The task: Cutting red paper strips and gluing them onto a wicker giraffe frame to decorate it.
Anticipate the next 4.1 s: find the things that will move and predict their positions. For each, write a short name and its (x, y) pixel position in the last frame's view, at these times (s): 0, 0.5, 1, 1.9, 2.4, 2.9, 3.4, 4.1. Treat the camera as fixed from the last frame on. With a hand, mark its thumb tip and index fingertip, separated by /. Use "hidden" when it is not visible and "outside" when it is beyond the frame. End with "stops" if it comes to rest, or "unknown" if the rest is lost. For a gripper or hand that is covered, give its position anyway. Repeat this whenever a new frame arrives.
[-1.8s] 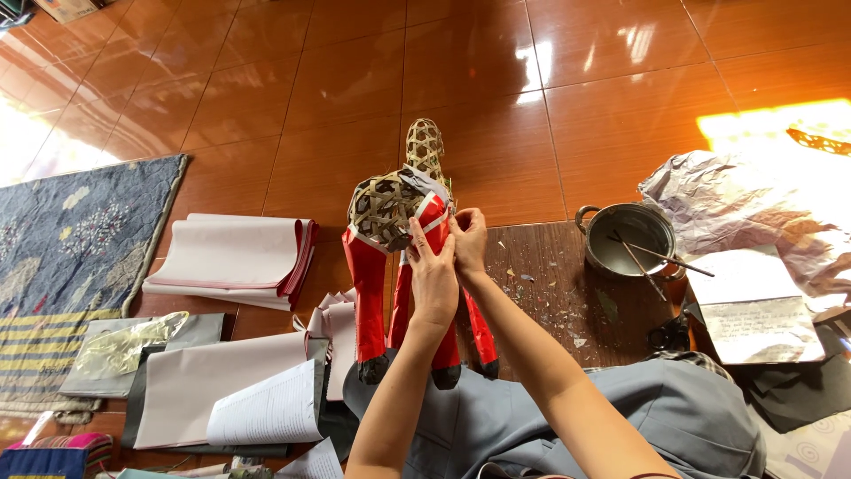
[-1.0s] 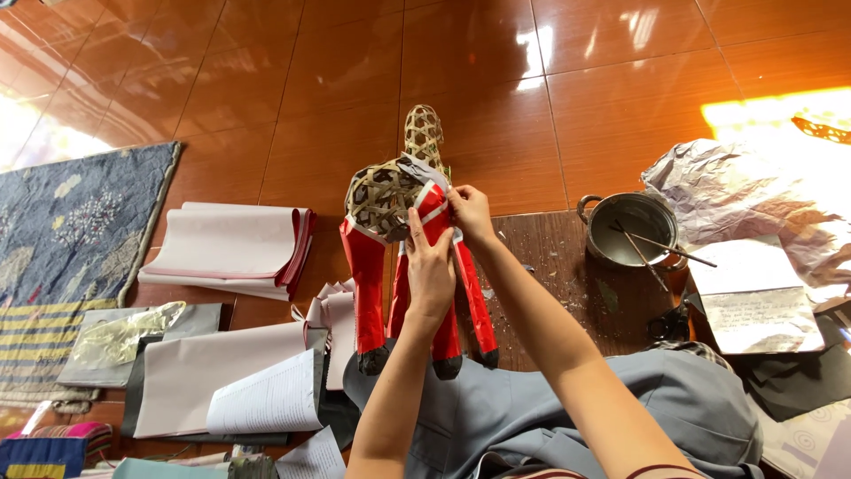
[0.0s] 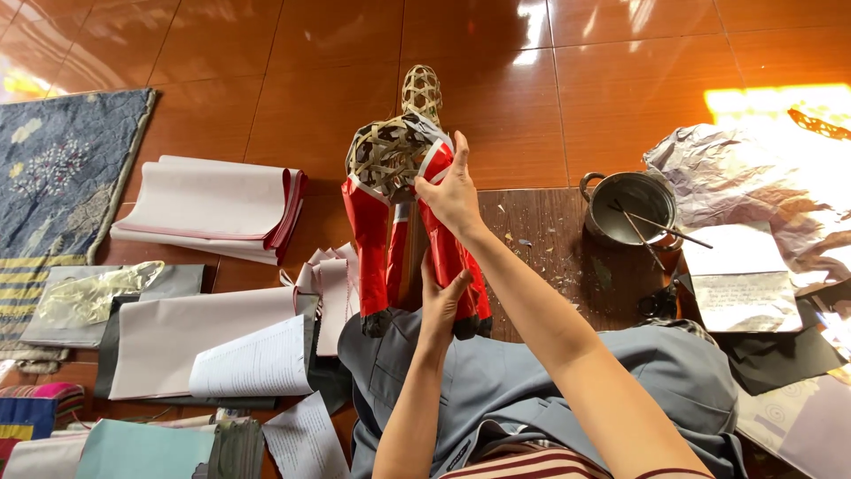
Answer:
wicker giraffe frame with red legs: (402, 193) (409, 188) (410, 187) (410, 178) (410, 172) (406, 177) (413, 178) (413, 178)
left hand: (467, 267)/(429, 243) (395, 275)/(365, 254) (380, 281)/(381, 264) (469, 242)/(443, 225) (453, 220)/(419, 212) (455, 227)/(426, 213) (363, 355)/(361, 347) (333, 344)/(329, 349)
right hand: (414, 183)/(456, 132) (431, 226)/(457, 183) (438, 290)/(455, 236) (477, 182)/(455, 183) (418, 171)/(468, 129) (408, 180)/(461, 127) (504, 252)/(502, 244) (540, 301)/(539, 304)

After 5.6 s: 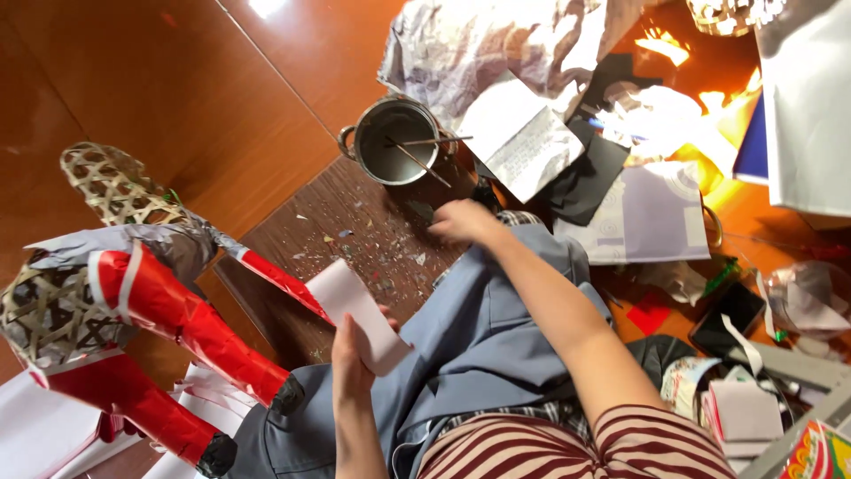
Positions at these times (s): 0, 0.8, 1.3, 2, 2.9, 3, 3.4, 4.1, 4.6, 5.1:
stack of red and white paper strips: (359, 317) (318, 380) (316, 462) outside (348, 440) (338, 438) (328, 473) (331, 442) (334, 410) (315, 334)
black pinking scissors: (484, 194) (445, 279) (434, 422) (439, 423) (416, 320) (420, 381) (458, 435) (433, 406) (417, 360) (395, 212)
left hand: (349, 316)/(372, 304) (350, 358)/(314, 325) (348, 406)/(326, 360) (374, 414)/(377, 379) (367, 381)/(363, 368) (353, 380)/(393, 373) (351, 374)/(369, 367) (363, 382)/(363, 391) (363, 364)/(364, 376) (337, 291)/(347, 285)
right hand: (429, 229)/(436, 229) (447, 292)/(454, 301) (470, 474)/(430, 417) (466, 463)/(432, 425) (413, 349)/(407, 309) (410, 376)/(393, 353) (453, 478)/(419, 425) (462, 455)/(416, 410) (424, 395)/(405, 378) (402, 239)/(404, 212)

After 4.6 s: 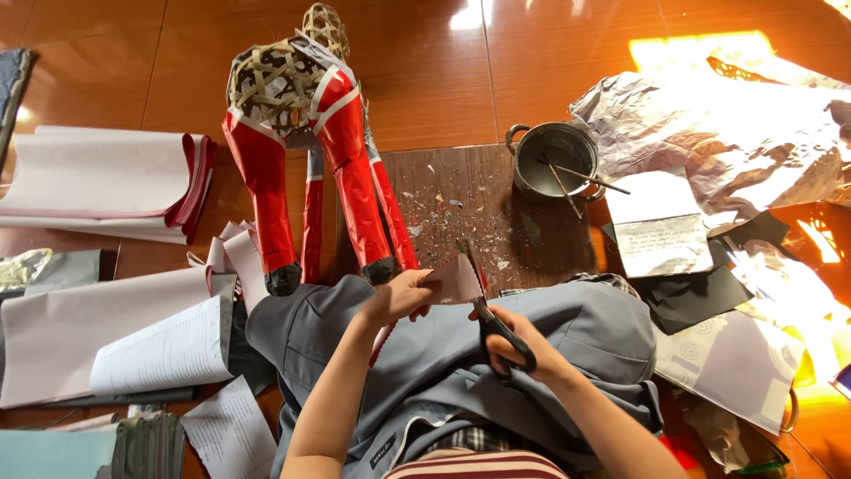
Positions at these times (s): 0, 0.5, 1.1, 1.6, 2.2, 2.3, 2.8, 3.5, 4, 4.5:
stack of red and white paper strips: (445, 283) (427, 259) (461, 247) (470, 237) stops
black pinking scissors: (487, 317) (509, 214) (515, 221) (519, 226) stops
thin glue stick: (562, 188) (562, 188) (562, 188) (517, 179) (460, 210) (453, 209) (468, 266) (449, 220) (440, 212) (456, 203)
red paper strip with white back: hidden hidden hidden (444, 213) (437, 225) (440, 230) (439, 225) (438, 230) stops
left hand: (440, 291)/(435, 300) (438, 232)/(442, 235) (439, 253)/(437, 253) (432, 237)/(440, 242) (437, 240)/(437, 248) (439, 249)/(437, 256) (439, 253)/(441, 258) (439, 251)/(438, 255) (438, 262)/(433, 264) (436, 262)/(433, 266)
right hand: (483, 344)/(470, 323) (502, 235)/(517, 216) (496, 189)/(498, 172) (505, 203)/(517, 191) (476, 227)/(471, 221) (472, 228)/(464, 218) (493, 287)/(484, 279) (475, 255)/(463, 230) (464, 233)/(452, 216) (475, 230)/(466, 214)

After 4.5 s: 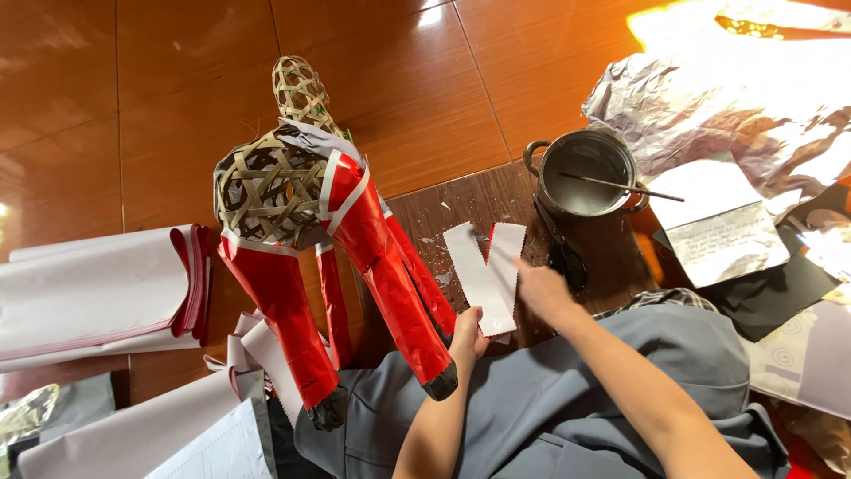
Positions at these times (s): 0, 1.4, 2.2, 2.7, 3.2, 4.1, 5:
thin glue stick: (499, 250) (627, 225) (627, 225) (627, 225) (627, 225) (616, 199) (581, 213)
red paper strip with white back: (477, 278) (324, 272) (306, 278) (311, 273) (308, 291) (309, 269) (309, 269)
left hand: (483, 310)/(478, 311) (212, 357)/(215, 339) (217, 327)/(224, 326) (209, 309)/(231, 312) (220, 328)/(226, 328) (541, 441)/(546, 442) (482, 307)/(478, 305)
right hand: (528, 278)/(512, 259) (409, 226)/(398, 219) (364, 235)/(364, 243) (364, 227)/(371, 247) (361, 228)/(342, 271) (618, 206)/(618, 201) (582, 248)/(569, 246)

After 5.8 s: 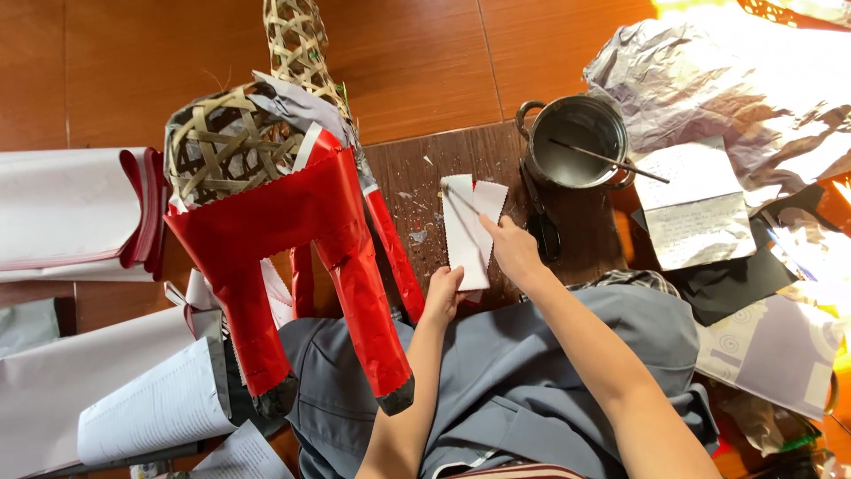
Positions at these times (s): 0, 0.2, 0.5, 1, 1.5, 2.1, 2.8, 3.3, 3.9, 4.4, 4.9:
thin glue stick: (467, 204) (480, 245) (484, 308) (482, 227) (466, 211) (477, 202) (568, 163) (584, 187) stops
red paper strip with white back: (463, 233) (463, 231) (466, 228) (459, 239) (456, 240) (460, 239) (452, 242) (471, 269) (419, 319) (249, 170) (253, 180)
left hand: (465, 264)/(459, 266) (466, 265)/(464, 265) (464, 266)/(462, 268) (463, 276)/(460, 276) (462, 278)/(458, 276) (467, 275)/(461, 277) (458, 279)/(455, 275) (482, 306)/(466, 287) (301, 471)/(291, 478) (105, 247)/(75, 195) (110, 241)/(95, 197)
right hand: (503, 240)/(481, 218) (518, 278)/(494, 258) (530, 345)/(507, 325) (515, 269)/(498, 243) (495, 247)/(479, 227) (509, 244)/(491, 227) (581, 207)/(573, 190) (495, 302)/(489, 290) (479, 267)/(471, 261) (335, 154)/(320, 128) (330, 167)/(312, 154)

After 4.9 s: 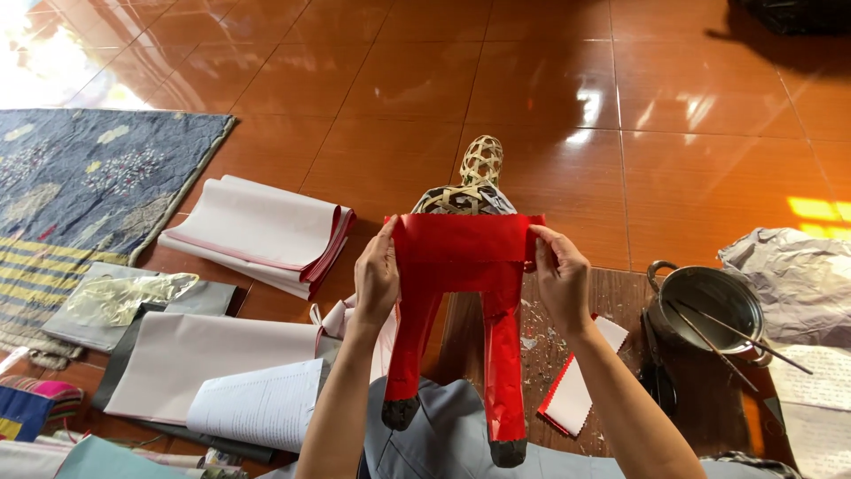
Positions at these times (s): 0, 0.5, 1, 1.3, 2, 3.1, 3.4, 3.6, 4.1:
thin glue stick: (714, 347) (714, 347) (714, 347) (714, 347) (714, 347) (659, 332) (663, 343) (665, 345) (593, 349)
left hand: (391, 239)/(397, 213) (390, 247)/(398, 225) (393, 246)/(397, 224) (403, 248)/(411, 228) (409, 251)/(412, 237) (570, 412)/(547, 387) (557, 399)/(549, 390) (559, 391)/(552, 384) (559, 389)/(555, 387)
right hand: (539, 239)/(529, 228) (524, 250)/(519, 229) (528, 248)/(524, 228) (526, 251)/(520, 227) (523, 258)/(518, 233) (666, 376)/(668, 366) (668, 381)/(651, 374) (671, 388)/(654, 379) (622, 388)/(610, 369)

